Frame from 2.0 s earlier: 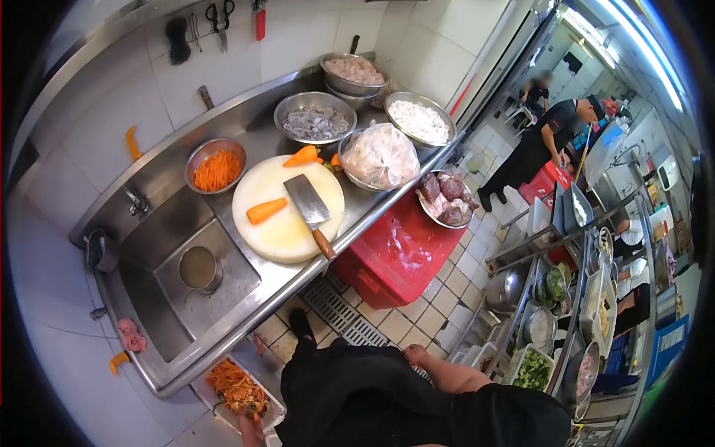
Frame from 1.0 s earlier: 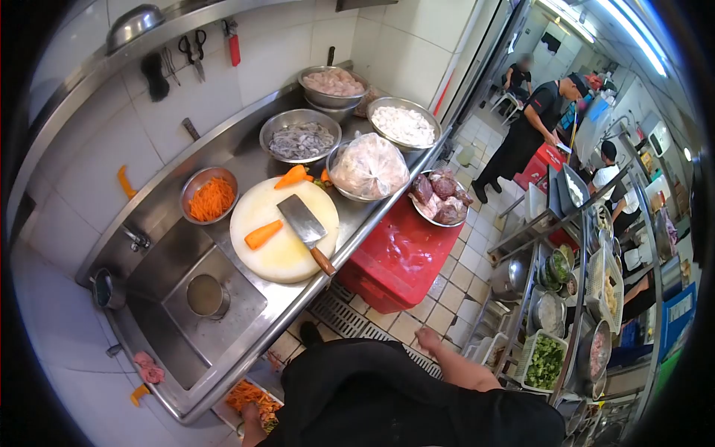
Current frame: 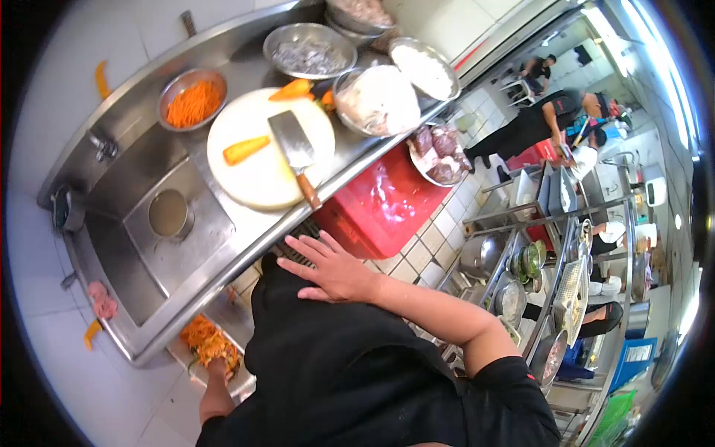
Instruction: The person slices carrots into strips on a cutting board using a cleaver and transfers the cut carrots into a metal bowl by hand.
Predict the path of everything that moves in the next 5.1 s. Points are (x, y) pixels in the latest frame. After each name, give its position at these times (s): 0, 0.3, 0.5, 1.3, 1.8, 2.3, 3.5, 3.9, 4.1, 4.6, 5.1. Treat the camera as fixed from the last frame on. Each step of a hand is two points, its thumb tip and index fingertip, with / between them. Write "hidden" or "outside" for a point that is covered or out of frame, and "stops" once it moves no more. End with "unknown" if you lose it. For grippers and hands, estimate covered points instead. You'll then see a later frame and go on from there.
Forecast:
cleaver with wooden handle: (294, 150) (294, 150) (294, 150) (294, 150) (294, 150) (294, 150) (293, 148) (292, 153) (309, 163) (303, 176) (291, 156)
thick peeled carrot piece: (246, 150) (246, 150) (246, 150) (246, 150) (246, 150) (246, 150) (244, 157) (261, 173) (269, 165) (276, 161) (279, 155)
left hand: (225, 351)/(223, 344) (216, 349)/(218, 347) (212, 344)/(216, 344) (211, 355)/(212, 354) (205, 351)/(193, 342) (225, 336)/(225, 332) (252, 166)/(241, 152) (271, 175)/(261, 159) (275, 168)/(272, 152) (282, 162)/(276, 145) (284, 152)/(282, 142)
right hand: (300, 292)/(282, 257) (304, 291)/(290, 254) (295, 299)/(278, 260) (372, 333)/(375, 331) (388, 299)/(386, 301) (379, 304)/(378, 308) (299, 183)/(306, 173) (303, 180)/(309, 164) (320, 183)/(326, 173) (322, 190)/(323, 185) (322, 173)/(321, 166)

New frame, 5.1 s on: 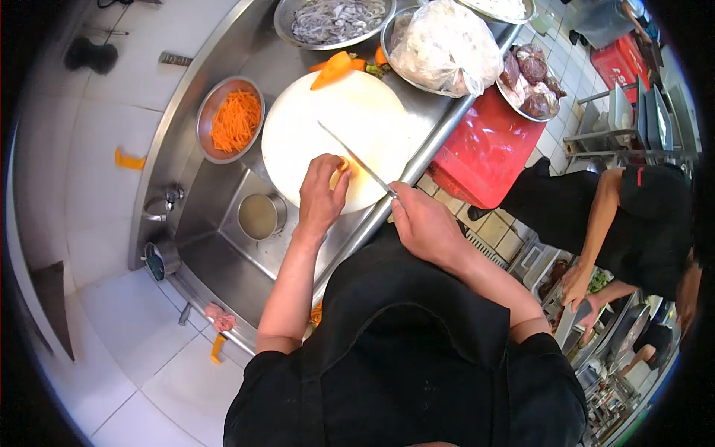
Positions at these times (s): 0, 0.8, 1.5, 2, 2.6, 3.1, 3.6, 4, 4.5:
cleaver with wooden handle: (359, 161) (337, 181) (343, 180) (338, 169) (346, 165) (351, 163) (409, 155) (420, 156) (411, 162)
thick peeled carrot piece: (344, 168) (332, 184) (338, 176) (340, 172) (337, 176) (292, 172) (293, 164) (281, 150) (281, 150)
long thin carrot slice: hidden hidden hidden (374, 130) (374, 130) (374, 130) (374, 130) (376, 141) (373, 147)
left hand: (348, 169)/(341, 158) (343, 175)/(339, 159) (345, 174)/(339, 157) (345, 173)/(339, 161) (336, 183)/(324, 173) (275, 153)/(262, 148) (292, 127)/(279, 116) (365, 163)/(358, 148) (361, 154)/(356, 148)
right hand: (397, 201)/(395, 185) (390, 212)/(393, 202) (389, 204)/(392, 200) (385, 192)/(384, 187) (383, 184)/(385, 179) (386, 186)/(390, 180) (433, 191)/(437, 188) (441, 188)/(444, 186) (433, 193)/(436, 190)

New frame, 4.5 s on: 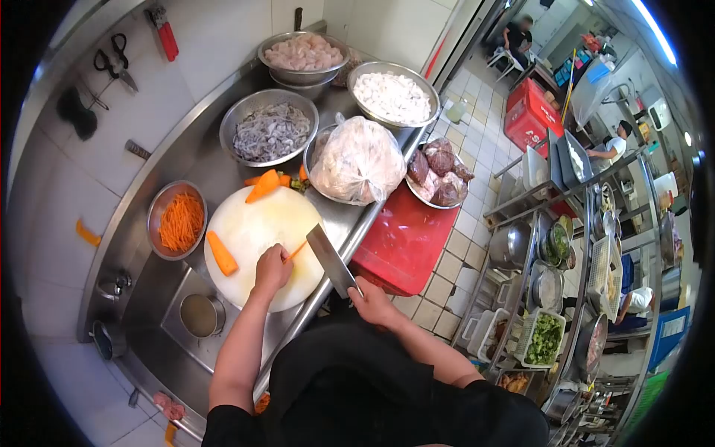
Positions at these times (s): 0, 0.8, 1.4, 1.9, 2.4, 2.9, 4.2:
cleaver with wooden handle: (333, 264) (326, 269) (317, 271) (296, 269) (294, 268) (284, 260) (280, 263)
long thin carrot slice: (295, 253) (283, 275) (283, 273) (278, 274) (276, 274) (277, 276) (274, 281)
right hand: (350, 286)/(354, 284) (343, 289)/(348, 287) (345, 291)/(349, 287) (334, 292)/(333, 285) (330, 294)/(328, 288) (318, 283)/(318, 276) (313, 282)/(314, 274)

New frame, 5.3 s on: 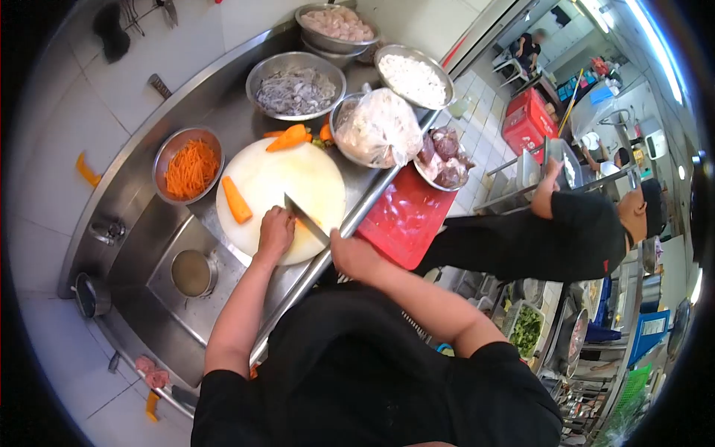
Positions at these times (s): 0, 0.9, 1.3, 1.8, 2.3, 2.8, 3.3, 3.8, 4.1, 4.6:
cleaver with wooden handle: (308, 221) (304, 219) (312, 226) (330, 236) (356, 232) (323, 240) (300, 211) (318, 183) (336, 212) (311, 218)
thick peeled carrot piece: (236, 200) (236, 200) (236, 200) (236, 200) (236, 200) (236, 200) (236, 200) (236, 200) (242, 204) (284, 220)
long thin carrot slice: (299, 222) (294, 223) (302, 222) (314, 220) (305, 220) hidden hidden hidden hidden hidden
left hand: (293, 218)/(292, 214) (291, 219)/(291, 216) (292, 218)/(291, 216) (313, 225)/(306, 219) (288, 212)/(293, 201) (308, 210)/(298, 189) (272, 183)/(273, 153) (190, 170)/(191, 155) (238, 209)/(244, 191) (291, 235)/(289, 216)
right hand: (339, 247)/(338, 237) (333, 235)/(335, 230) (335, 244)/(342, 238) (348, 251)/(353, 238) (378, 255)/(381, 250) (339, 254)/(339, 255) (313, 223)/(316, 227) (333, 205)/(334, 209) (352, 232)/(349, 232) (340, 243)/(341, 236)

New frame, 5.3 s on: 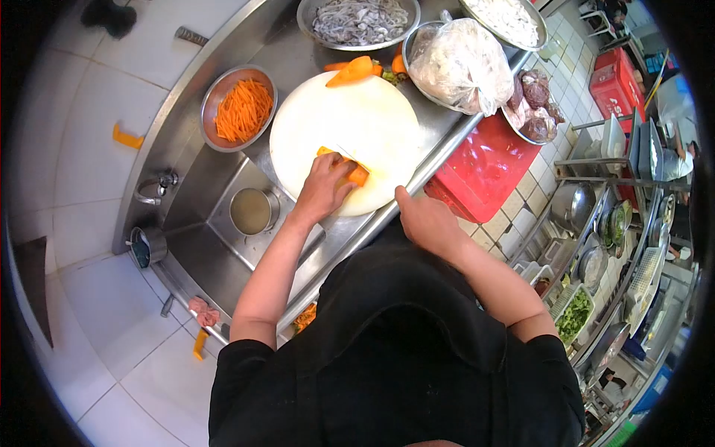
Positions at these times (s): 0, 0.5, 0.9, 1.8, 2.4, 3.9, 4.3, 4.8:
cleaver with wooden handle: (369, 173) (376, 178) (376, 183) (376, 186) (377, 185) (377, 183) (376, 187) (371, 182)
right hand: (411, 210)/(407, 200) (412, 216)/(416, 209) (414, 222)/(414, 214) (414, 223)/(414, 214) (413, 222)/(416, 216) (410, 216)/(411, 208) (411, 223)/(414, 217) (406, 220)/(406, 212)

